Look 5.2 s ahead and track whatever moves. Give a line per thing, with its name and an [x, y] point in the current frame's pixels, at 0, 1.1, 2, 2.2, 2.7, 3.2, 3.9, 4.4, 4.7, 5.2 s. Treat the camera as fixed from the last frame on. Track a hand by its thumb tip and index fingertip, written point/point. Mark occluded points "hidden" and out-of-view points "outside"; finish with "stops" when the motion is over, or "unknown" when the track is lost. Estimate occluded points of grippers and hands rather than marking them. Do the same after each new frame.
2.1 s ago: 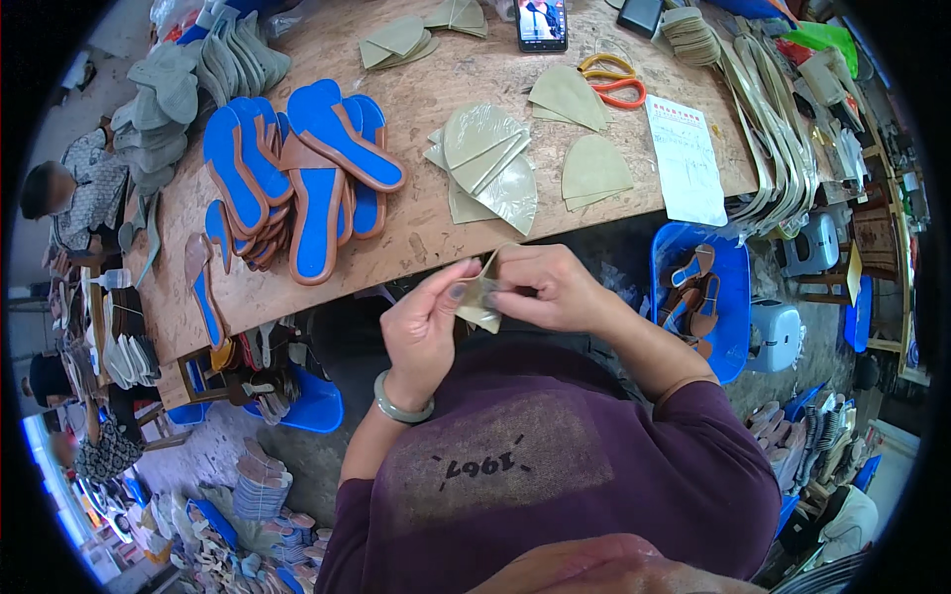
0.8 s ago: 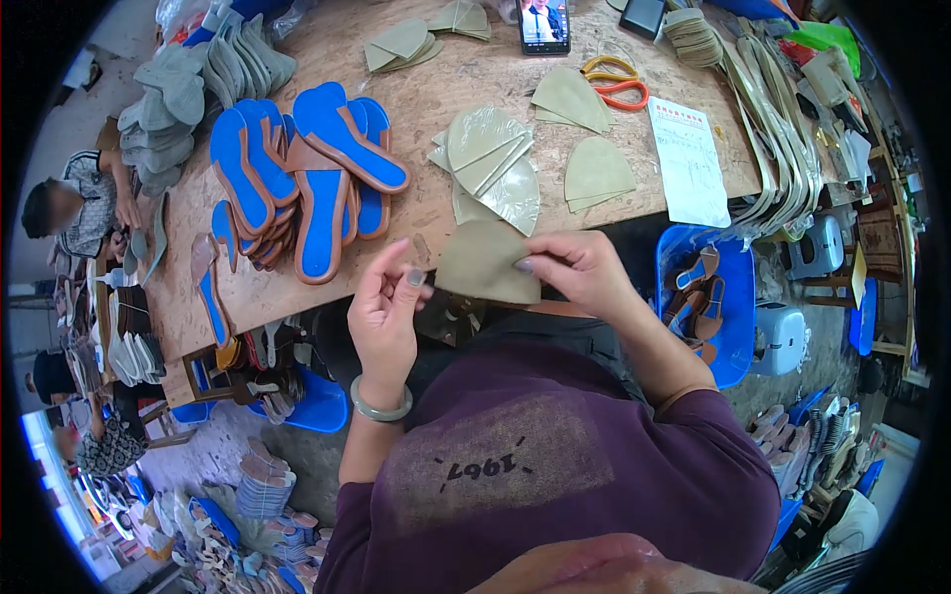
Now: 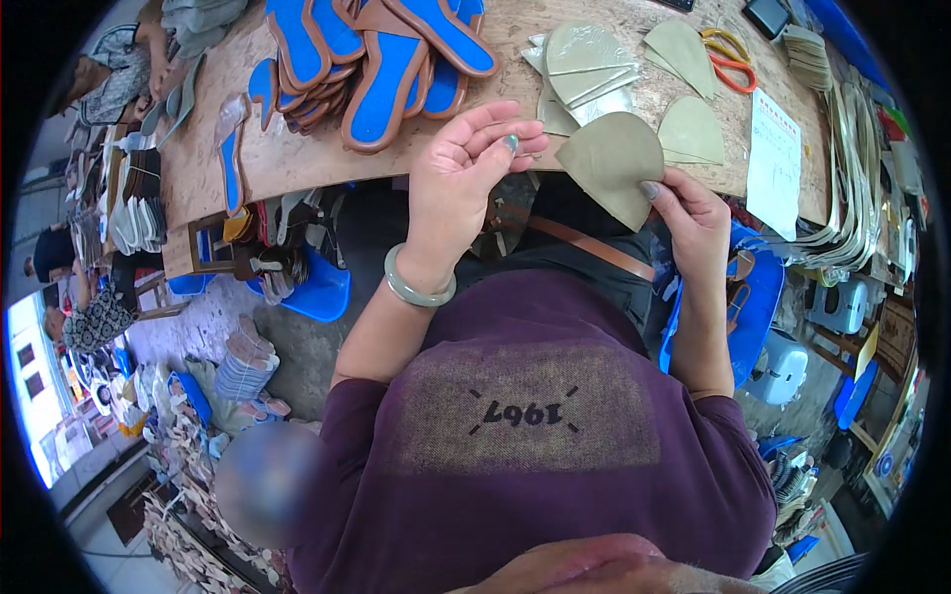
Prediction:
beige and brown leather toe piece: [612, 163] [594, 162] [590, 161] [591, 162] [588, 162] [589, 163] [587, 163] [544, 169] [562, 159] [566, 151]
left hand: [507, 140]/[515, 109] [502, 236]/[519, 224] [518, 247]/[530, 238] [511, 248]/[528, 237] [520, 250]/[531, 243] [518, 249]/[536, 236] [521, 234]/[530, 223] [539, 217]/[531, 188] [538, 225]/[537, 192] [528, 205]/[530, 181]
right hand: [647, 186]/[640, 169] [629, 184]/[622, 167] [623, 183]/[620, 171] [622, 183]/[618, 169] [620, 185]/[614, 170] [621, 187]/[616, 171] [617, 188]/[614, 176] [558, 206]/[564, 198] [557, 208]/[556, 204] [553, 194]/[549, 181]

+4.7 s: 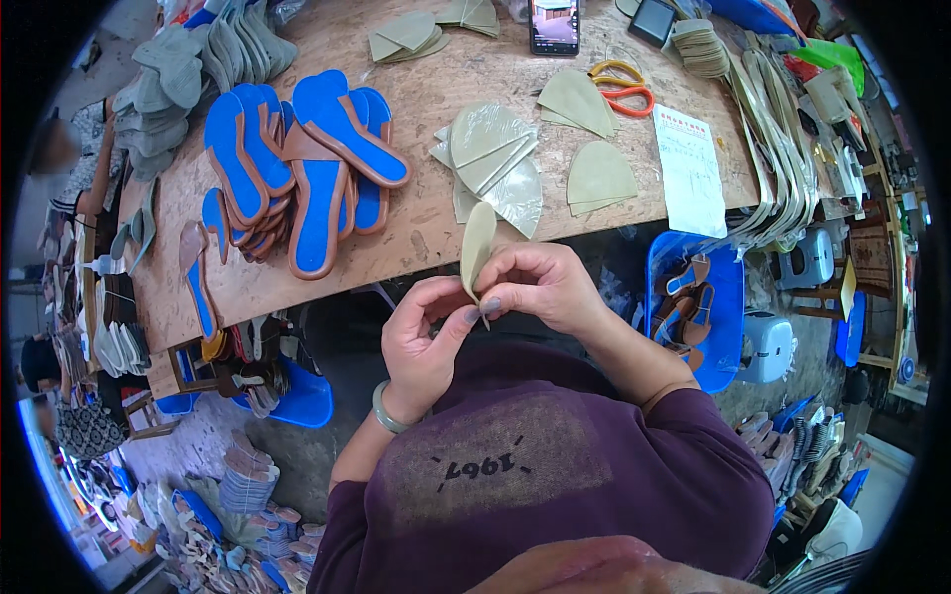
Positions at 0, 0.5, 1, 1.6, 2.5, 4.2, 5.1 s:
beige and brown leather toe piece: [477, 249] [481, 240] [495, 251] [492, 254] [468, 265] [441, 263] [441, 264]
left hand: [472, 313]/[463, 284] [460, 296]/[456, 276] [469, 299]/[465, 284] [464, 303]/[465, 289] [469, 315]/[475, 308] [454, 297]/[459, 292] [454, 300]/[460, 296]
right hand: [481, 295]/[481, 291] [478, 281]/[472, 271] [488, 295]/[485, 286] [489, 297]/[485, 288] [483, 318]/[492, 297] [482, 300]/[474, 285] [481, 301]/[476, 286]

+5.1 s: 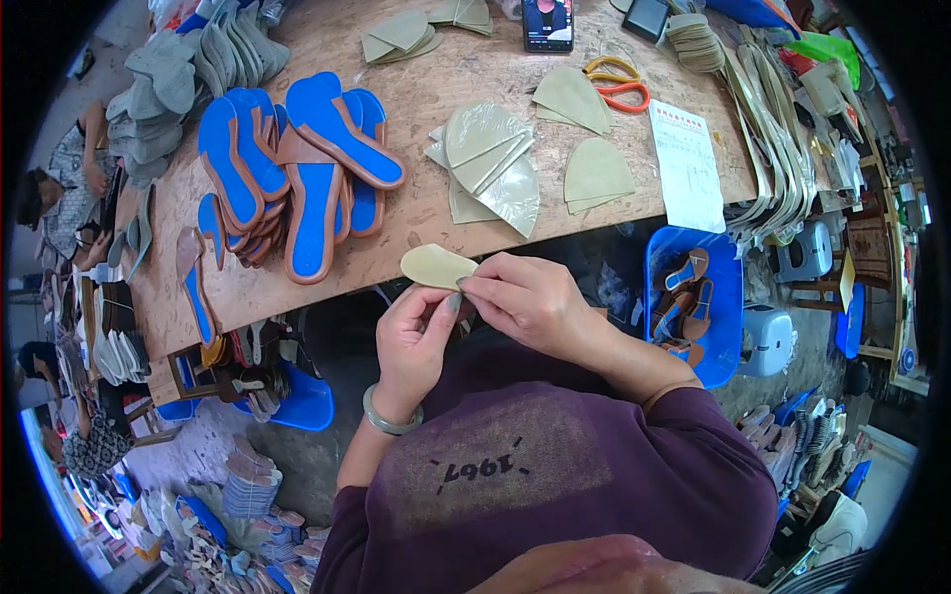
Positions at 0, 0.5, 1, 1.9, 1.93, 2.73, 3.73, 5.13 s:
beige and brown leather toe piece: [438, 266] [437, 268] [442, 271] [478, 222] [477, 220] [465, 221] [476, 226] [479, 285]
left hand: [453, 301]/[459, 297] [454, 299]/[457, 296] [459, 305]/[460, 301] [466, 244]/[466, 227] [466, 243]/[467, 227] [425, 226]/[432, 213] [475, 263]/[469, 242] [457, 265]/[457, 254]
right hand: [480, 303]/[475, 287] [477, 303]/[474, 287] [486, 299]/[478, 287] [485, 226]/[474, 228] [485, 226]/[474, 228] [560, 182]/[545, 178] [500, 232]/[488, 229] [487, 257]/[476, 251]

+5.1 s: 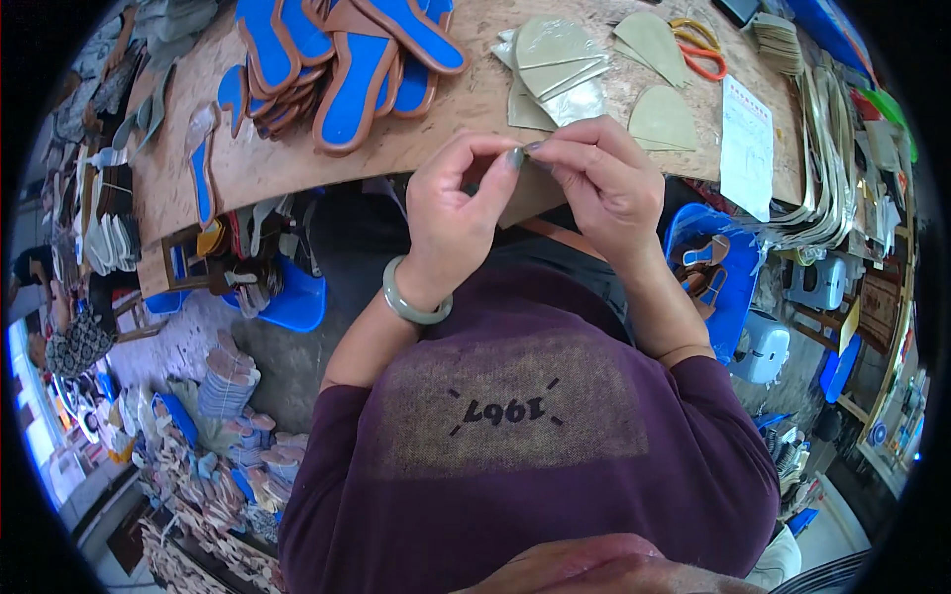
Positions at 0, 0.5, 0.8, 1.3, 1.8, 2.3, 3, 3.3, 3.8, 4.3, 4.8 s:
beige and brown leather toe piece: [532, 190] [541, 173] [551, 160] [555, 142] [551, 137] [511, 141] [525, 189] [561, 192] [581, 203] [642, 34] [647, 36]
beige and brown leather toe piece: hidden hidden [561, 154] [557, 141] [554, 133] [562, 148] [734, 73] [718, 61] [665, 114] stops
left hand: [512, 165]/[514, 153] [517, 170]/[517, 155] [519, 165]/[521, 146] [524, 179]/[528, 154] [525, 175]/[526, 154] [469, 119]/[476, 115] [487, 152]/[486, 138] [511, 180]/[524, 168] [550, 196]/[559, 196] [537, 40]/[524, 16] [539, 43]/[528, 14]
right hand: [546, 163]/[541, 151] [555, 148]/[550, 133] [572, 150]/[581, 139] [544, 161]/[539, 156] [543, 161]/[536, 156] [588, 157]/[590, 151] [757, 86]/[749, 62] [731, 57]/[731, 50] [653, 98]/[638, 68] [666, 33]/[662, 19] [666, 47]/[674, 20]

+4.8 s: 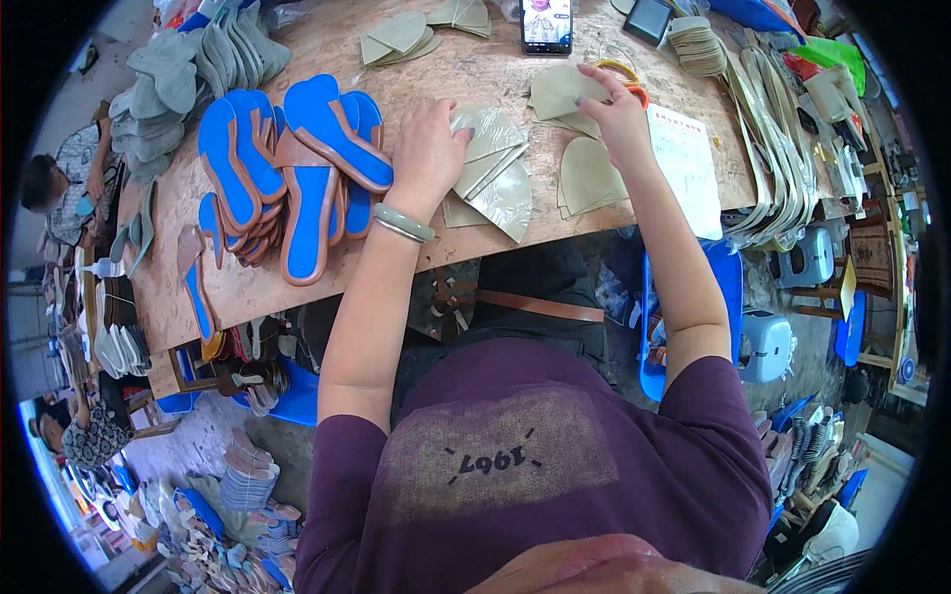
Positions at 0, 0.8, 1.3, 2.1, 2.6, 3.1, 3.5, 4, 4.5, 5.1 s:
pair of beige leather toe pieces: [481, 134] [448, 180] [447, 196] [453, 194] [460, 230] [463, 235] [461, 231] [431, 241] [430, 201] [447, 234]
clear plastic film: hidden hidden hidden hidden hidden [450, 204] [460, 225] [469, 231] [603, 279] hidden
left hand: [464, 132]/[449, 106] [437, 221]/[433, 185] [438, 235]/[435, 199] [443, 236]/[441, 197] [447, 228]/[450, 207] [435, 212]/[445, 204] [442, 230]/[443, 217] [397, 204]/[410, 189] [395, 188]/[410, 169] [429, 206]/[449, 198]
right hand: [584, 97]/[585, 67] [452, 203]/[445, 196] [456, 212]/[450, 212] [463, 213]/[454, 214] [465, 217]/[462, 217] [470, 212]/[466, 210] [465, 226]/[476, 244] [491, 256]/[522, 263] [597, 259]/[612, 256] [486, 260]/[472, 241]

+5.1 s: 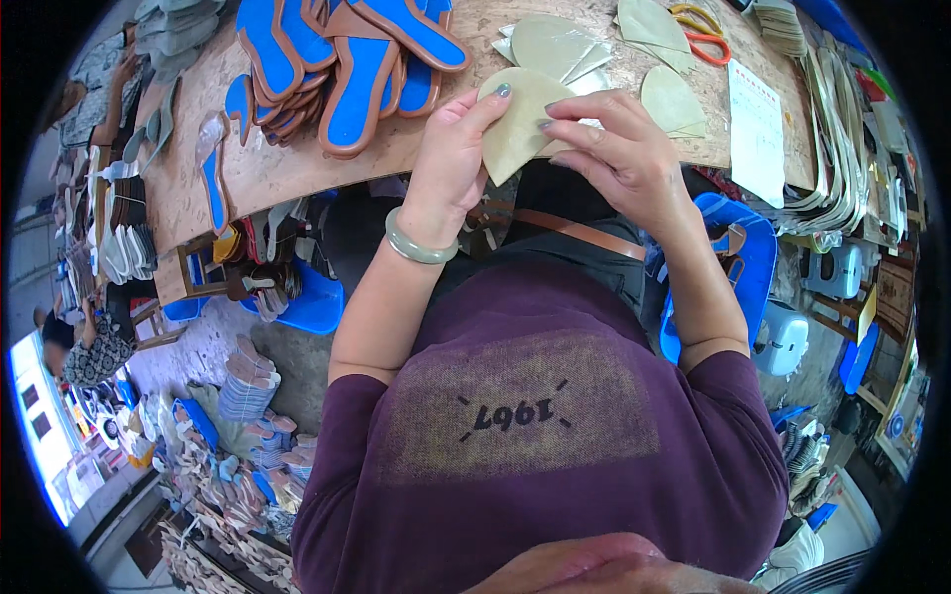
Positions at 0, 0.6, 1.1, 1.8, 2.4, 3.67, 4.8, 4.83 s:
pair of beige leather toe pieces: [519, 122] [541, 117] [540, 132] [533, 125] [538, 128] [542, 142] [547, 150] [547, 150]
left hand: [504, 89]/[524, 87] [526, 109]/[524, 109] [525, 110]/[526, 112] [527, 116]/[527, 110] [528, 120]/[528, 110] [520, 119]/[523, 118] [530, 128]/[529, 125] [530, 127]/[529, 125]
right hand: [563, 154]/[554, 128] [552, 118]/[542, 108] [554, 117]/[540, 113] [551, 114]/[539, 111] [551, 113]/[548, 113] [545, 132]/[544, 126] [553, 125]/[545, 125] [553, 125]/[545, 125]

